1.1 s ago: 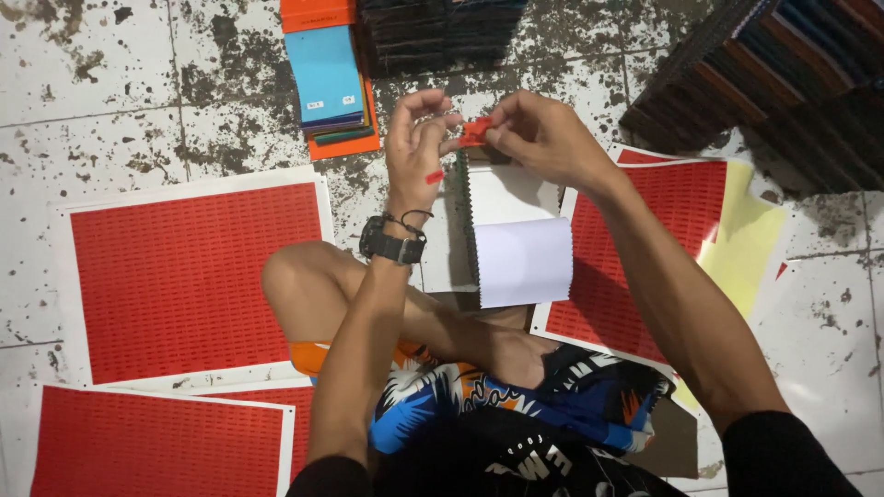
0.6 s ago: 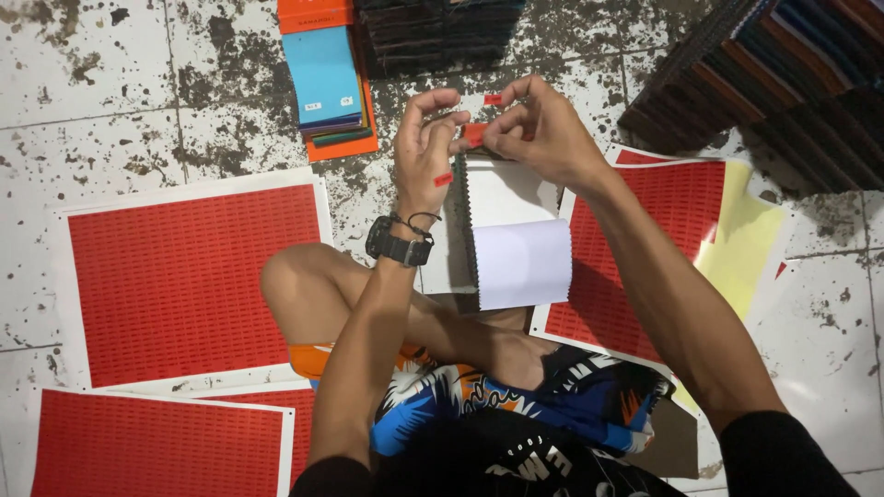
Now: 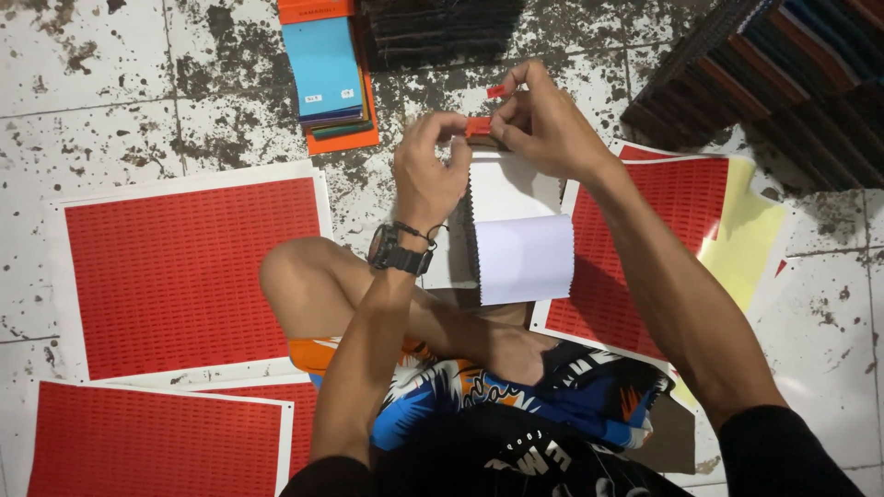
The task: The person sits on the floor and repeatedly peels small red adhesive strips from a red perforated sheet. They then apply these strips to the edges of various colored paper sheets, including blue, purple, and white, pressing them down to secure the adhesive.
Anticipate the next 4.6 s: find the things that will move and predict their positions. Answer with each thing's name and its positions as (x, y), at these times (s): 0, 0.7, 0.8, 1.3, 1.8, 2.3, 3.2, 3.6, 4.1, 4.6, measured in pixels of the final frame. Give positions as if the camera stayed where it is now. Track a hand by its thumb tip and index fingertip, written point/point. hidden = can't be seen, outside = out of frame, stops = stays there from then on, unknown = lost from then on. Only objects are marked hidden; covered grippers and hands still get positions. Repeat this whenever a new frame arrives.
small red adhesive strip: (496, 91) (484, 92) (489, 83) (488, 127) (480, 133) (479, 133) hidden hidden hidden hidden
small red adhesive strip: hidden hidden hidden hidden hidden hidden (432, 171) (479, 152) (481, 137) (481, 133)
left hand: (459, 138)/(466, 124) (459, 139)/(473, 123) (457, 141)/(475, 123) (452, 161)/(475, 141) (432, 141)/(449, 122) (443, 140)/(470, 139) (423, 114)/(436, 97) (473, 84)/(485, 78) (431, 109)/(442, 100) (449, 141)/(472, 126)
right hand: (499, 126)/(504, 99) (490, 131)/(490, 98) (488, 130)/(498, 92) (501, 119)/(502, 103) (491, 140)/(490, 142) (493, 139)/(487, 137) (496, 145)/(502, 138) (493, 151)/(487, 155) (499, 140)/(496, 150) (484, 129)/(492, 148)

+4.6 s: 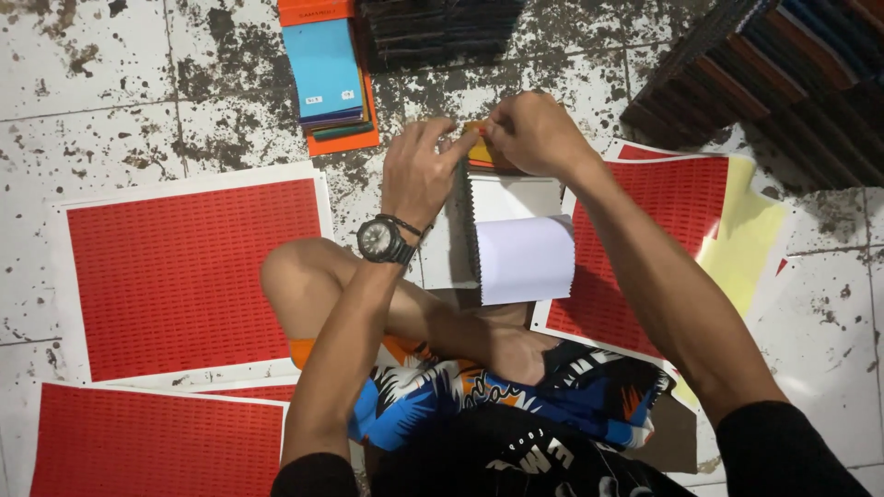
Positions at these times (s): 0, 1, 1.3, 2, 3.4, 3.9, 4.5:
stack of colored fabric swatches: (521, 218) (518, 217) (521, 217) (515, 212) (503, 202) stops
partly peeled red sticker sheet with yellow backing: (663, 258) (663, 258) (663, 258) (663, 258) (674, 267) (675, 272) (674, 264)
left hand: (451, 140)/(473, 124) (440, 141)/(463, 126) (448, 149)/(471, 137) (472, 162)/(479, 140) (682, 322)/(697, 309) (691, 280)/(713, 243) (679, 281)/(701, 234)
right hand: (485, 128)/(493, 146) (501, 145)/(506, 146) (516, 194)/(494, 118) (554, 261)/(533, 244) (649, 300)/(737, 266) (703, 259)/(708, 252) (696, 247)/(700, 250)

